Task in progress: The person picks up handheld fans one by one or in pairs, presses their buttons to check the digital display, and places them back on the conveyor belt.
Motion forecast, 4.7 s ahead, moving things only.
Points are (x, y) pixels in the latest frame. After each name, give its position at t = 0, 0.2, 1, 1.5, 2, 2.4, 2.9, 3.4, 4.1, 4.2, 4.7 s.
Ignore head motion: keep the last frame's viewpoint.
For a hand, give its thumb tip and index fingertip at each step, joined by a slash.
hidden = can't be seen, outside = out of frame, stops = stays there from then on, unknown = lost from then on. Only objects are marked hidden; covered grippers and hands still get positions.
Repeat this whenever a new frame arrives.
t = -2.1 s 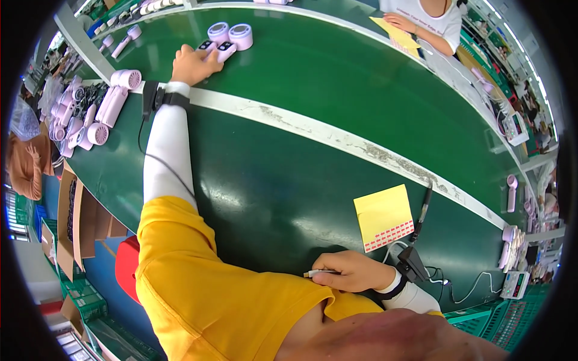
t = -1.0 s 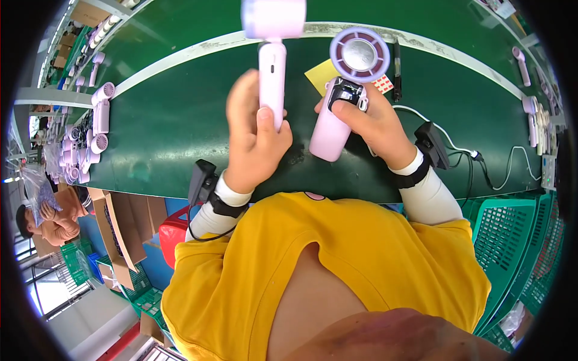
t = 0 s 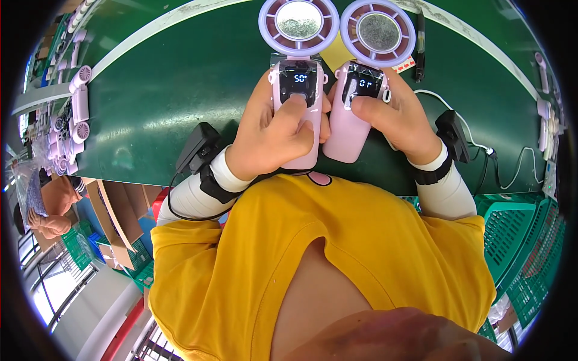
lilac handheld fan with digital display: (298, 79) (297, 79) (298, 79) (298, 82) (297, 81) (295, 80) (297, 82) (281, 63) (293, 21) stops
lilac handheld fan with digital display: (363, 83) (361, 82) (362, 85) (362, 86) (362, 86) (360, 87) (361, 88) (369, 83) outside outside (530, 81)
white USB charging cable: (433, 94) (434, 94) (432, 94) (432, 93) (429, 92) (428, 92) (428, 93) (434, 101) (495, 130) (523, 127) (546, 166)
left hand: (306, 118)/(313, 82) (305, 118)/(311, 80) (303, 122)/(310, 74) (302, 125)/(308, 75) (305, 122)/(310, 76) (304, 123)/(308, 75) (305, 127)/(307, 73) (296, 75)/(283, 54) (438, 79)/(401, 25) (458, 95)/(415, 12) (443, 118)/(436, 36)
right hand: (356, 104)/(340, 67) (357, 102)/(340, 67) (356, 101)/(340, 65) (357, 103)/(340, 74) (356, 102)/(340, 69) (353, 107)/(337, 73) (354, 108)/(338, 72) (365, 85)/(340, 77) unknown

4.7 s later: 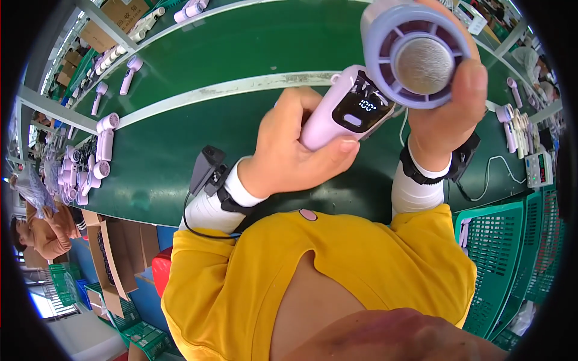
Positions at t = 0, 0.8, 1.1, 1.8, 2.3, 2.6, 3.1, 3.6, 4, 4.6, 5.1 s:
lilac handheld fan with digital display: (372, 95) (319, 111) (144, 273) (133, 282) (248, 87) (324, 104) (328, 90) (320, 76) (303, 79) (91, 210) (243, 34)
white USB charging cable: (403, 126) (386, 135) (387, 155) (390, 164) (388, 160) (388, 165) (392, 170) (358, 87) (351, 90) (417, 132) (413, 133)
left hand: (352, 143)/(332, 101) (306, 117)/(344, 117) (161, 330)/(117, 261) outside/(158, 345) (195, 82)/(273, 48) (316, 118)/(349, 98) (317, 109)/(333, 49) (338, 130)/(317, 22) (314, 127)/(287, 32) (155, 190)/(114, 157) (247, 42)/(240, 40)
right hand: (481, 64)/(421, 6) (437, 46)/(382, 18) (378, 80)/(360, 43) (414, 77)/(379, 78) (418, 81)/(383, 95) (415, 100)/(381, 127) (373, 103)/(380, 119) (358, 77)/(365, 106) (375, 83)/(371, 99) (495, 78)/(458, 85) (508, 99)/(480, 85)

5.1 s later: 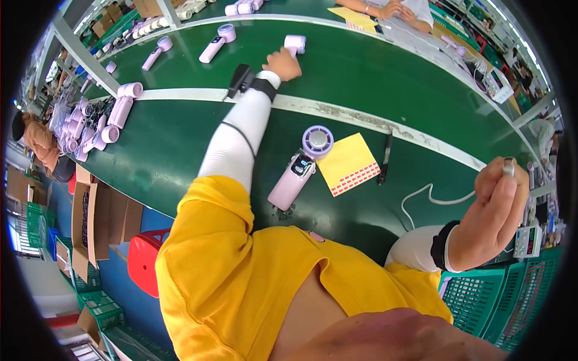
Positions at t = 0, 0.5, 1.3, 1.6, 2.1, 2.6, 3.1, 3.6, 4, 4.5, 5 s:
lilac handheld fan with digital display: (301, 168) (307, 162) (390, 171) (362, 179) (375, 189) (196, 344) (291, 155) (376, 156) (377, 164) (372, 142) (366, 125)
lilac handheld fan with digital display: (292, 51) (425, 94) stops
white USB charging cable: (430, 192) (414, 190) (407, 209) (390, 214) (397, 185) (413, 191) (399, 212) (383, 181) (404, 217) (408, 211) (401, 211)
left hand: (290, 59)/(284, 55) (292, 192)/(281, 180) (357, 194)/(350, 156) (355, 172)/(362, 140) (322, 178)/(368, 156) outside/(159, 329) (235, 134)/(301, 95) (338, 166)/(374, 137) (356, 185)/(387, 139) (367, 184)/(394, 134) (371, 170)/(389, 114)
right hand: (514, 181)/(494, 164) (474, 132)/(452, 118) (485, 166)/(441, 97) (447, 103)/(361, 108) (453, 124)/(436, 90) (453, 120)/(443, 110) (415, 149)/(403, 147) (398, 180)/(391, 181) (406, 188)/(400, 189) (403, 167)/(397, 176) (392, 140)/(389, 147)

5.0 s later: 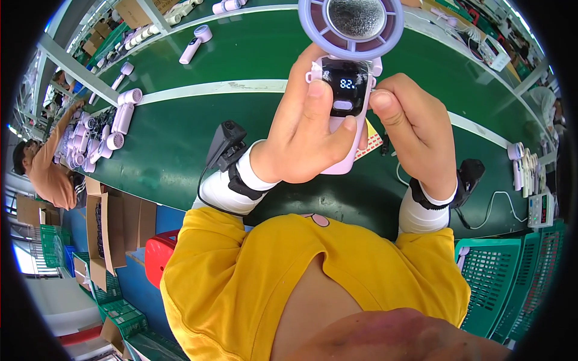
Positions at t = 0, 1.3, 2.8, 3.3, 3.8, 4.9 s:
lilac handheld fan with digital display: (345, 83) (127, 211) (399, 73) stops
white USB charging cable: (398, 170) (425, 140) (391, 173) (396, 186) (383, 173) (393, 177)
left hand: (359, 129)/(369, 73) (185, 316)/(98, 229) (276, 69)/(269, 64) (271, 76)/(267, 69) (280, 77)/(281, 71) (288, 75)/(287, 79)
right hand: (375, 97)/(377, 107) (483, 96)/(467, 91) (267, 184)/(278, 188) (259, 193)/(268, 193) (263, 193)/(272, 194) (266, 190)/(270, 188)

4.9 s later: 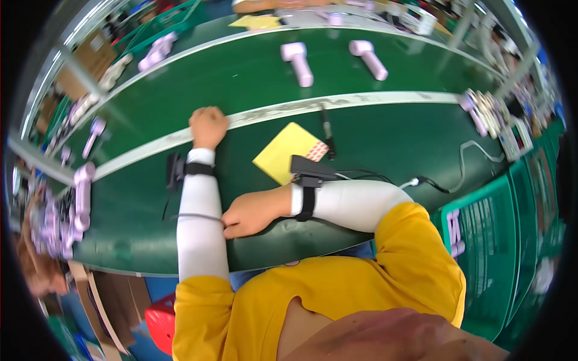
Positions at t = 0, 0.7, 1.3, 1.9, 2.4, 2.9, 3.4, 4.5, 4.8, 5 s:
white USB charging cable: (348, 177) (345, 177) (344, 177) (405, 186) (403, 189) (406, 186) hidden (406, 185) stops
left hand: (217, 115)/(217, 119) (220, 111)/(221, 115) (224, 111)/(225, 115) (227, 113)/(226, 114) (226, 114)/(227, 116) (227, 114)/(227, 115) (227, 115)/(224, 112) (227, 114)/(224, 113) (228, 115)/(224, 113) (229, 118)/(224, 113)

